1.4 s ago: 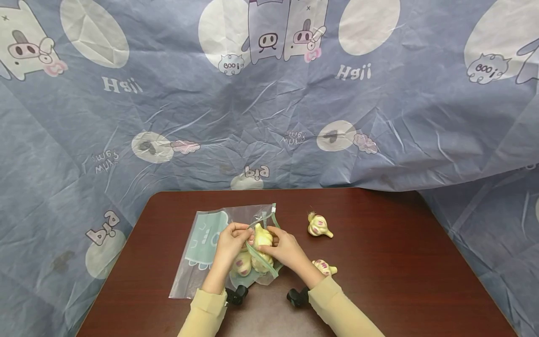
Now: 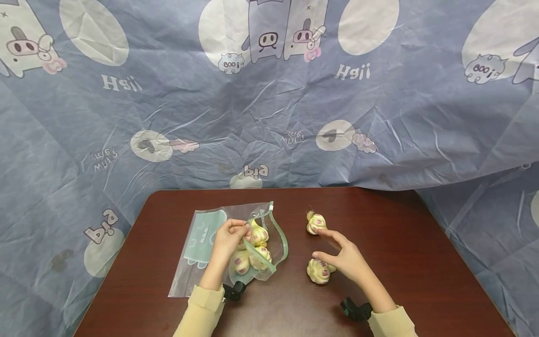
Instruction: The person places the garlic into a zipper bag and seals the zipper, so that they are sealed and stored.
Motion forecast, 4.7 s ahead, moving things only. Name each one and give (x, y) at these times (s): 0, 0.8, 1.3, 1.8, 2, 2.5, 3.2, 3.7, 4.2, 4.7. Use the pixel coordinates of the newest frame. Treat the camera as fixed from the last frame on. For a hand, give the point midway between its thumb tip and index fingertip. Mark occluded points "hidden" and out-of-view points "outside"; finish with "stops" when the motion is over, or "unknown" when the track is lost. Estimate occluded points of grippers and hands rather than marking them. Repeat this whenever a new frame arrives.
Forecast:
garlic bulb: (318, 271) (318, 271) (319, 271) (319, 264) (316, 257) (298, 237) (268, 238) (263, 239) (261, 239) (267, 242)
right hand: (321, 242) (324, 268) (322, 272) (322, 265) (320, 257) (301, 238) (273, 237) (267, 238) (267, 239) (273, 236)

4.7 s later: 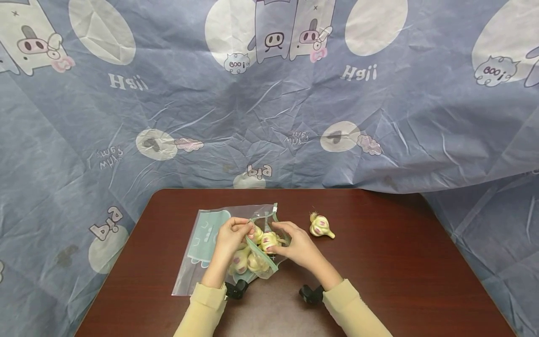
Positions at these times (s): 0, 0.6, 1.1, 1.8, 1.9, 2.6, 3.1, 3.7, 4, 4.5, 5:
garlic bulb: (319, 226) (319, 226) (319, 226) (317, 225) (317, 225) (308, 222) (283, 229) (269, 235) (268, 234) (266, 235) (263, 235)
right hand: (276, 237) (315, 217) (330, 222) (319, 224) (320, 225) (309, 220) (285, 228) (273, 235) (272, 233) (269, 234) (264, 234)

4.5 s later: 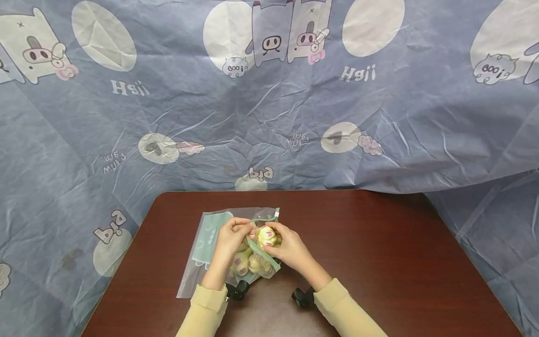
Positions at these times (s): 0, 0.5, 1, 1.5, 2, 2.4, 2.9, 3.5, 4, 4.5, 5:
clear zipper bag with green seal: (233, 252) (234, 250) (235, 251) (235, 250) (239, 247) (241, 247) (244, 249) (245, 251) (246, 255) (248, 258) (254, 262)
left hand: (257, 223) (257, 222) (257, 223) (257, 223) (254, 219) (257, 218) (280, 224) (292, 240) (296, 250) (290, 233) (290, 221)
right hand: (270, 236) (265, 236) (292, 227) (295, 242) (291, 230) (290, 227) (293, 233) (297, 238) (298, 242) (300, 248) (307, 251)

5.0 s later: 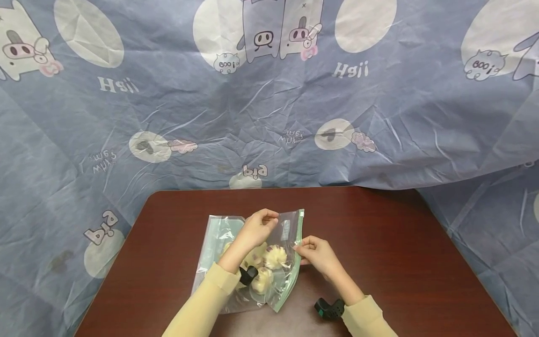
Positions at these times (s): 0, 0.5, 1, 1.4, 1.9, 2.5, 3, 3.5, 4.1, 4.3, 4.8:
left hand: (284, 219) (302, 210) (305, 215) (304, 215) (306, 214) (302, 214) (297, 209) (294, 205) (295, 205) (298, 207) (303, 210)
right hand: (302, 249) (305, 254) (310, 256) (310, 247) (309, 214) (305, 219) (303, 236) (305, 258) (306, 297) (308, 309) (314, 274)

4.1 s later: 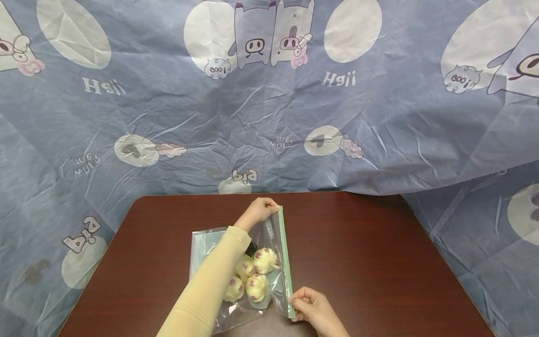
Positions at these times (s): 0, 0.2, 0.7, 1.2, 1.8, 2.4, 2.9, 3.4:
clear zipper bag with green seal: (241, 271) (242, 272) (243, 273) (247, 274) (257, 272) (268, 264) (272, 262) (272, 261)
left hand: (285, 210) (287, 212) (292, 215) (297, 215) (267, 213) (222, 242) (224, 265) (221, 260)
right hand: (295, 303) (297, 315) (303, 279) (299, 259) (313, 254) (324, 248) (327, 247) (329, 249)

